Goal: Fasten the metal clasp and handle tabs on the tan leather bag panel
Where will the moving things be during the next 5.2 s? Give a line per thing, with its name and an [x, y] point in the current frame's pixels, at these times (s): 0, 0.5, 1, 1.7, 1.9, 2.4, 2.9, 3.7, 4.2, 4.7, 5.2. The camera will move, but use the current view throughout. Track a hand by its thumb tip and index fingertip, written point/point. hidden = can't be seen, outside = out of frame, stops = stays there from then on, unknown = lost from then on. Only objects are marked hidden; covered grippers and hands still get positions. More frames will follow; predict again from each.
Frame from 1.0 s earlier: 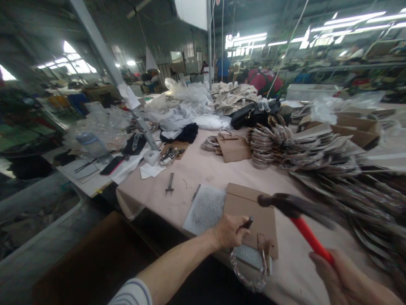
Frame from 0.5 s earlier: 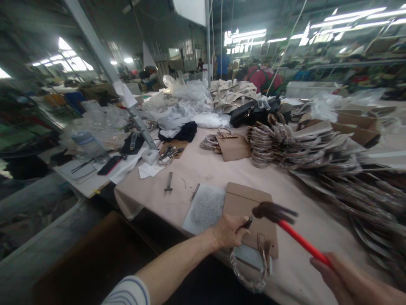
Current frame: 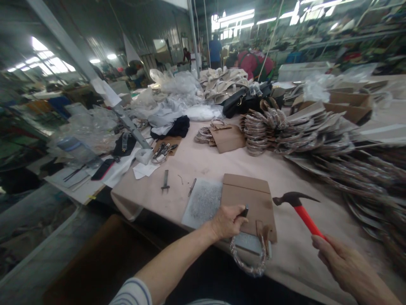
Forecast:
red-handled claw hammer: [322, 241] [309, 244] stops
dark metal punch tool: [244, 213] [242, 212] [243, 206] [239, 205] [236, 204] [230, 203] [231, 205] [233, 209] [237, 212] [241, 213] [248, 206]
left hand: [246, 219]/[247, 215] [247, 218]/[247, 216] [249, 212]/[247, 209] [247, 208]/[242, 206] [245, 208]/[241, 206] [237, 203]/[234, 204] [240, 207]/[236, 207] [241, 211]/[237, 210] [244, 217]/[242, 213] [246, 219]/[246, 215] [250, 215]/[251, 216]
right hand: [315, 236]/[320, 253] [261, 221]/[268, 222] [266, 223]/[265, 223] [259, 231]/[258, 224] [257, 233]/[254, 226] [274, 222]/[260, 222] [238, 237]/[239, 242] [249, 232]/[255, 217] [251, 234]/[259, 220] [252, 233]/[258, 220] [253, 231]/[256, 223]

